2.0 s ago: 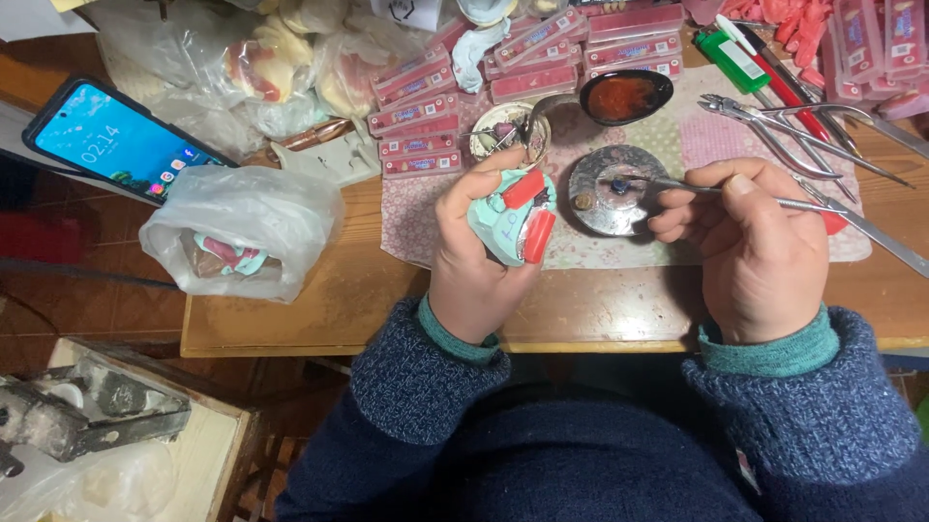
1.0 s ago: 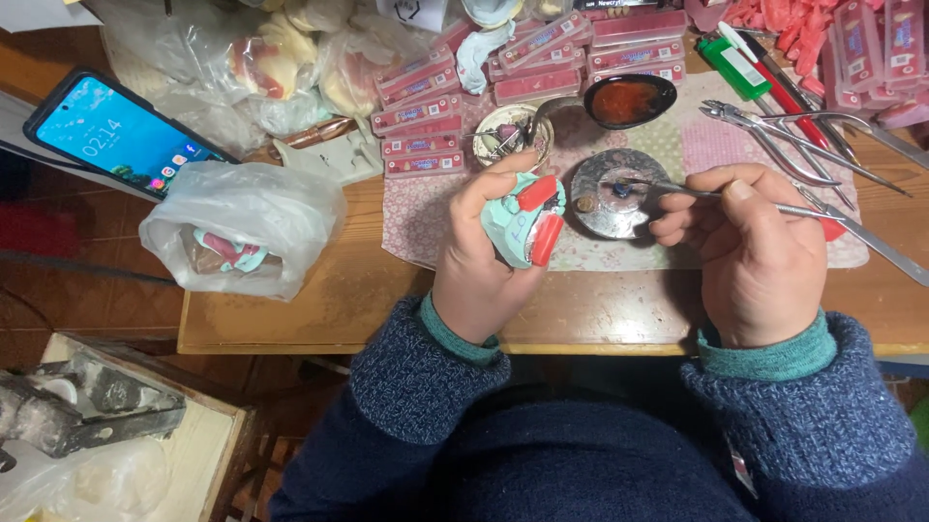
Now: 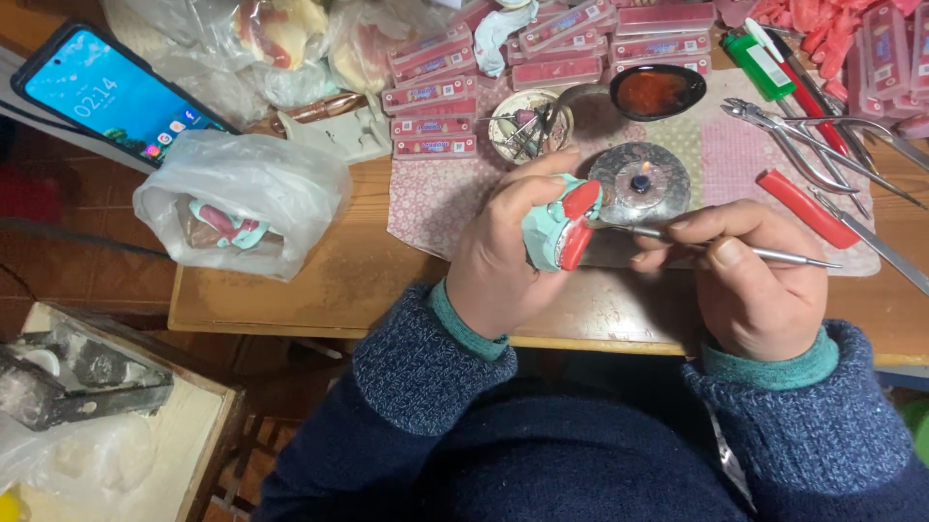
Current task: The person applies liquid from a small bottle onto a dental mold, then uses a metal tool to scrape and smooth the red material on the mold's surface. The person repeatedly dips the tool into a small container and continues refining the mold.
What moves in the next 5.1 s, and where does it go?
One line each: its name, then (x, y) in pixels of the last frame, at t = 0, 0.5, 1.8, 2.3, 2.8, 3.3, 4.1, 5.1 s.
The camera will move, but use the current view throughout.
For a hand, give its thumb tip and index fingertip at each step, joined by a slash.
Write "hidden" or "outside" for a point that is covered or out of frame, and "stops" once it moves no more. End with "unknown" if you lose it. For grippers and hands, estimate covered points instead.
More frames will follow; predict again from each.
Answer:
slim metal wax spatula: (717, 245) (704, 245) (698, 253) (678, 274) (678, 287) (683, 286) (672, 285) (683, 239)
left hand: (583, 239)/(548, 184) (582, 242)/(548, 186) (582, 240)/(544, 183) (583, 237)/(542, 183) (583, 239)/(543, 187) (586, 237)/(542, 186) (584, 235)/(543, 181) (579, 221)/(537, 170)
right hand: (728, 242)/(690, 242) (710, 245)/(675, 244) (697, 261)/(668, 252) (679, 280)/(654, 270) (674, 290)/(650, 277) (689, 283)/(667, 272) (665, 292)/(645, 274) (711, 232)/(683, 234)

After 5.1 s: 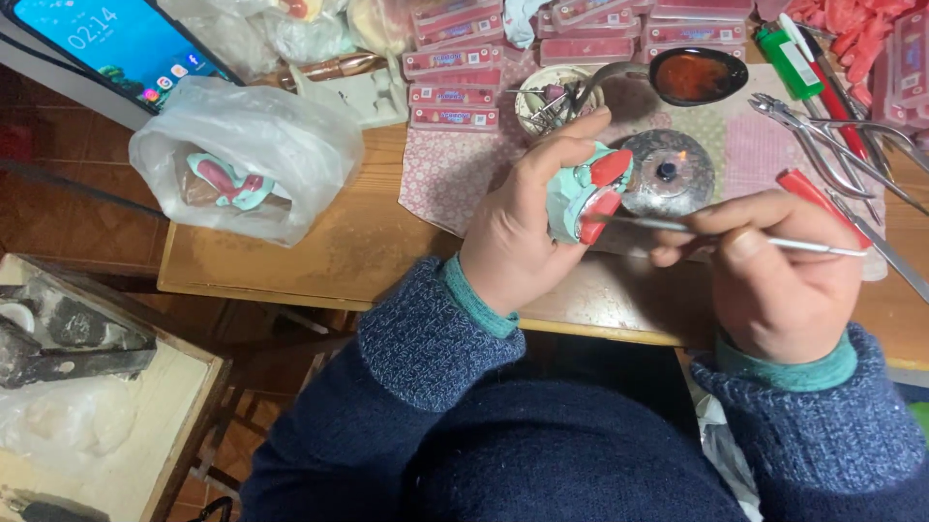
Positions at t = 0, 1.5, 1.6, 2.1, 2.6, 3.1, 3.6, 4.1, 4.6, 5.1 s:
slim metal wax spatula: (723, 235) (718, 259) (719, 251) (708, 263) (718, 244) (712, 250) (705, 253) (706, 275) (706, 277) (700, 265)
right hand: (755, 229)/(722, 230) (716, 262)/(698, 253) (719, 258)/(702, 251) (721, 265)/(702, 260) (737, 251)/(713, 243) (716, 253)/(697, 241) (712, 257)/(694, 247) (709, 277)/(690, 263) (712, 273)/(695, 262) (711, 267)/(694, 249)

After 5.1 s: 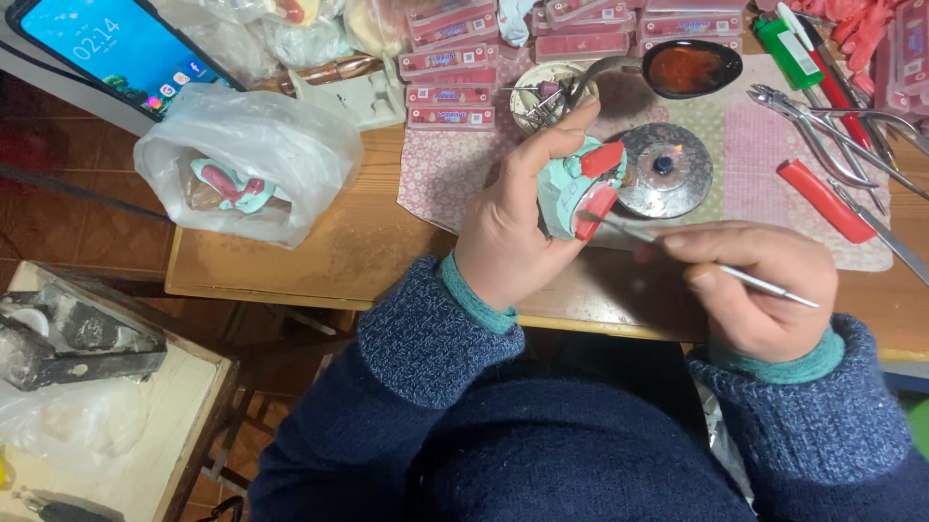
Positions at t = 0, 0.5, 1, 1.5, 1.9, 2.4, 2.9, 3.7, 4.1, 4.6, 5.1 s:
light green dental mold with red wax: (579, 190) (579, 189) (574, 177) (570, 178) (595, 213) (599, 278) (578, 273) (568, 259) (578, 245) (610, 222) (620, 210)
slim metal wax spatula: (697, 258) (755, 237) (850, 130) (884, 167) (776, 198) (735, 246) (712, 265) (762, 251) (776, 193) (785, 195) (791, 192)
left hand: (609, 206)/(572, 142) (608, 208)/(575, 143) (605, 202)/(561, 115) (593, 205)/(538, 116) (578, 261)/(569, 133) (541, 305)/(580, 208) (581, 353)/(567, 188) (588, 298)/(595, 189) (596, 266)/(612, 194) (610, 241)/(617, 149) (624, 231)/(628, 138)
right hand: (708, 260)/(691, 242) (747, 249)/(724, 228) (833, 131)/(817, 113) (879, 167)/(864, 160) (734, 262)/(765, 219) (658, 301)/(722, 277) (604, 313)/(673, 298) (711, 249)/(714, 220) (783, 190)/(755, 172) (810, 187)/(765, 180) (827, 191)/(781, 189)

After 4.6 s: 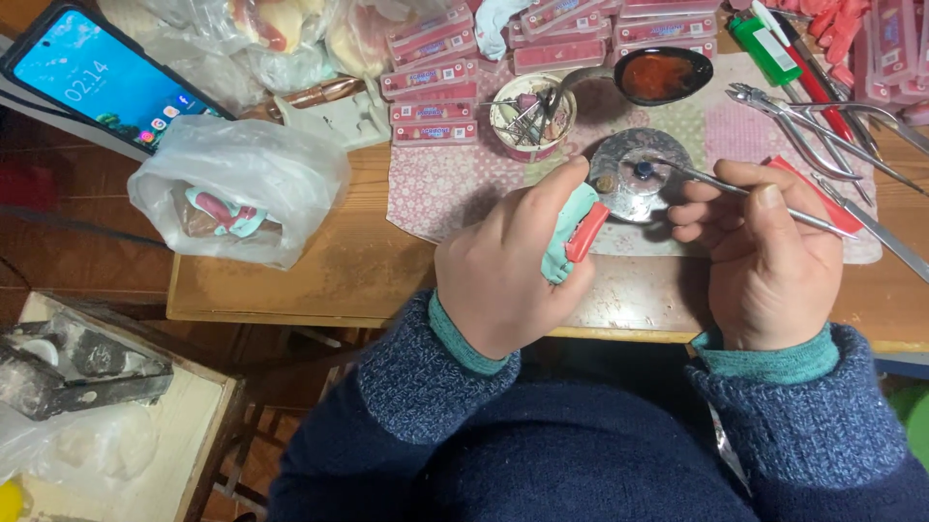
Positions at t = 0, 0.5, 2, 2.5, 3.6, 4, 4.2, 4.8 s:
light green dental mold with red wax: (575, 232) (585, 220) (577, 218) (576, 217) (581, 224) (580, 224) (578, 221) (558, 210)
slim metal wax spatula: (749, 196) (755, 192) (701, 223) (749, 186) (698, 204) (705, 206) (714, 209) (759, 175)
left hand: (579, 249)/(574, 162) (593, 239)/(586, 151) (584, 237)/(578, 155) (584, 237)/(578, 157) (587, 244)/(587, 166) (586, 245)/(587, 166) (584, 243)/(585, 164) (569, 223)/(567, 148)
right hand: (771, 188)/(730, 181) (788, 190)/(746, 189) (734, 213)/(704, 231) (770, 190)/(745, 206) (732, 188)/(694, 210) (734, 198)/(701, 206) (742, 201)/(706, 210) (763, 164)/(740, 164)

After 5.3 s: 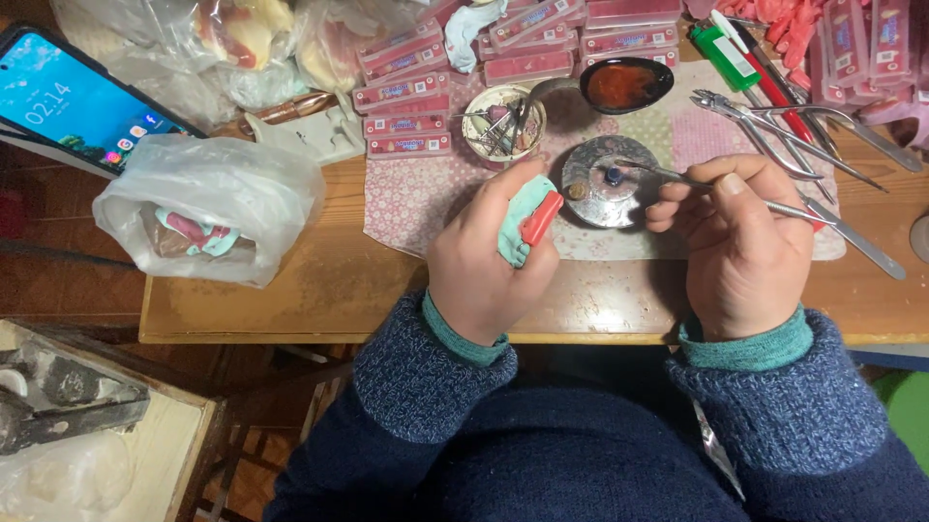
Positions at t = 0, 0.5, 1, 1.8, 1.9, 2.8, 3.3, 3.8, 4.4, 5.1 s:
light green dental mold with red wax: (528, 220) (529, 220) (529, 220) (506, 214) (516, 220) (527, 222) stops
slim metal wax spatula: (726, 191) (720, 194) (722, 195) (722, 198) (719, 198) (636, 278) (635, 271) (648, 254) (643, 262) (652, 251)
left hand: (537, 229)/(528, 160) (535, 231)/(528, 160) (534, 229)/(527, 159) (519, 222)/(513, 164) (522, 228)/(519, 163) (538, 241)/(520, 173) stops
right hand: (729, 178)/(703, 174) (726, 186)/(701, 180) (725, 189)/(703, 179) (722, 191)/(703, 181) (719, 191)/(701, 182) (640, 281)/(622, 269) (636, 281)/(621, 266) (653, 263)/(632, 249) (649, 260)/(631, 245) (656, 255)/(635, 239)

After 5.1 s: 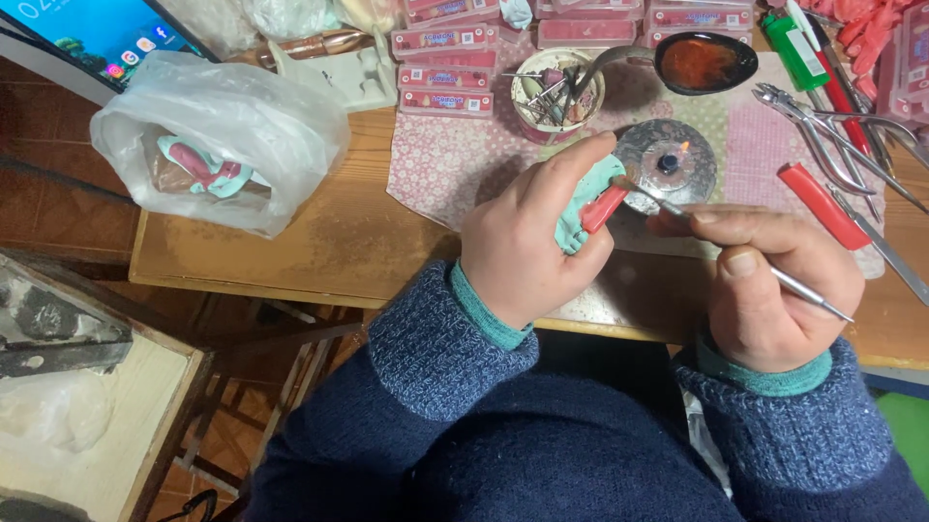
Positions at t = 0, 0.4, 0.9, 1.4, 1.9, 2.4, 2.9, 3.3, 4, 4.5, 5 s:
slim metal wax spatula: (732, 248) (710, 276) (703, 282) (712, 276) (715, 269) (711, 276) (696, 287) (699, 298) (732, 261) (821, 101) (851, 128)
right hand: (741, 252)/(709, 232) (714, 269)/(690, 249) (707, 280)/(689, 258) (720, 276)/(698, 257) (722, 261)/(700, 240) (717, 271)/(695, 247) (693, 289)/(676, 264) (700, 294)/(683, 271) (730, 258)/(707, 235) (844, 96)/(811, 104) (882, 126)/(835, 137)

